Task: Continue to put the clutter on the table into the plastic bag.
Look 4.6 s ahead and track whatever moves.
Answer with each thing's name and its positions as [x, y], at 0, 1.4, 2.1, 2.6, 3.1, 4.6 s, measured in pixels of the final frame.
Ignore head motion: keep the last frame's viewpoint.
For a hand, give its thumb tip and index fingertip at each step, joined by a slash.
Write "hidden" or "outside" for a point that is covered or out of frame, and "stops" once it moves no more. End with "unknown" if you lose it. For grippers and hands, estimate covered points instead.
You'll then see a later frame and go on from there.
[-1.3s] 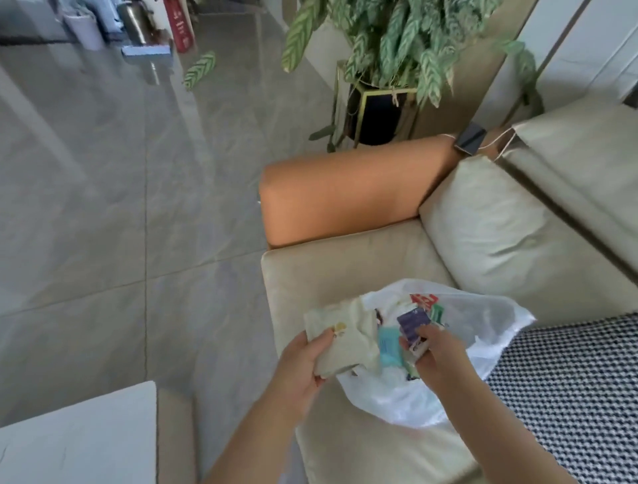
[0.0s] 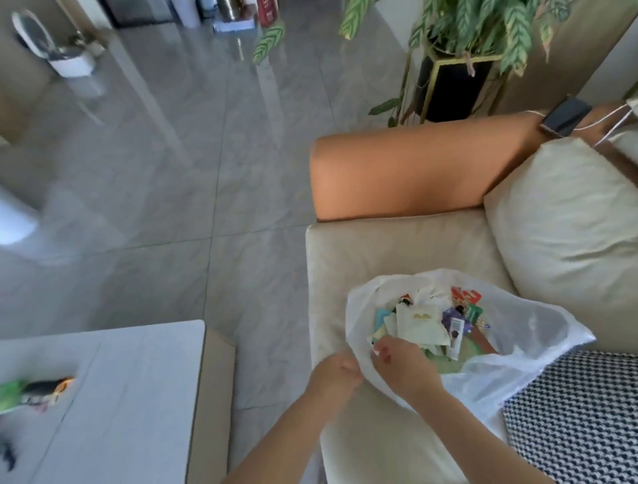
black and white pen: hidden [19, 441] [19, 441] [19, 418] [34, 435] [169, 370]
black and orange utility knife: [48, 387] [48, 387] [31, 388] [57, 371] [31, 393] [228, 339]
pink stick packet: hidden [12, 411] [12, 411] [12, 411] [14, 429] [140, 362]
white printed stick packet: [38, 400] [38, 400] [38, 400] [38, 400] [53, 420] [217, 365]
left hand: [358, 374]/[362, 369] outside [4, 450]/outside [17, 415]/[11, 427] [40, 428]/[34, 437] [172, 374]/[176, 377]
right hand: [377, 352]/[374, 348] outside [37, 392]/[39, 379] [60, 383]/[67, 374] [26, 411]/[41, 392] [201, 343]/[202, 338]

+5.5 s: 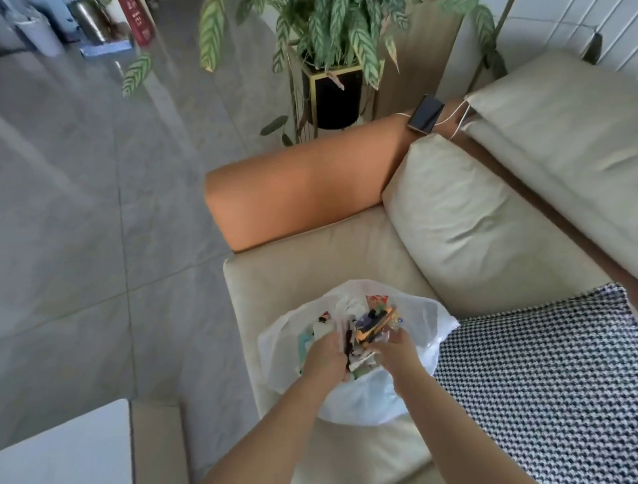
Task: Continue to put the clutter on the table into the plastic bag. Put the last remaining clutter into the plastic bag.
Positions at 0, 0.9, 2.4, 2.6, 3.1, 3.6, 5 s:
white plastic bag: [354, 354] [366, 370] hidden hidden hidden hidden hidden
pink stick packet: [340, 334] [338, 354] hidden hidden hidden hidden hidden
left hand: [343, 350]/[349, 339] [288, 329]/[290, 330] unknown
right hand: [373, 350]/[376, 328] [453, 375]/[431, 357] outside unknown

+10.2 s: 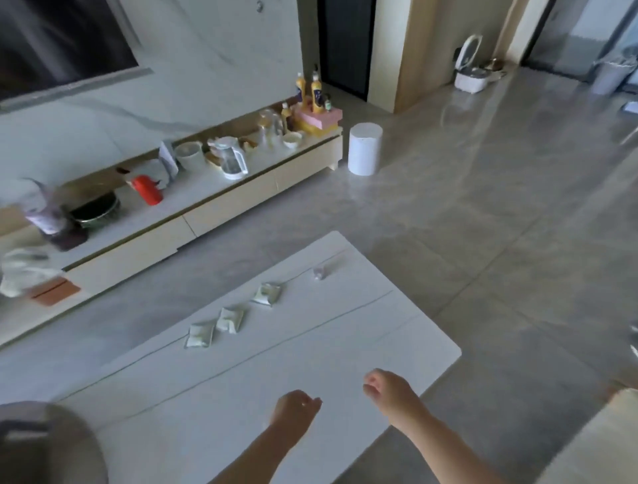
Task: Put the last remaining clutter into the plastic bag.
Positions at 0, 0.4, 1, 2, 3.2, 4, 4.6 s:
pale green snack packet: [199, 335] [199, 335] [199, 335] [236, 312] [286, 308] [287, 305] [393, 331]
pale green snack packet: [230, 319] [230, 319] [230, 319] [237, 327] [288, 320] [289, 329] [382, 363]
pale green snack packet: [266, 293] [266, 293] [266, 293] [271, 305] [310, 297] [328, 295] [456, 351]
small clear round container: [319, 272] [319, 272] [319, 272] [319, 272] hidden [342, 316] [461, 390]
left hand: [319, 399]/[315, 412] [233, 377]/[234, 389] [210, 335]/[196, 332] [232, 311]/[226, 313] [281, 308]/[275, 302] [278, 303]/[279, 310] [374, 319]/[377, 328]
right hand: [365, 383]/[364, 379] [281, 354]/[282, 356] [256, 313]/[261, 305] [269, 307]/[275, 293] [314, 289]/[315, 288] [340, 295]/[340, 303] [487, 375]/[470, 376]

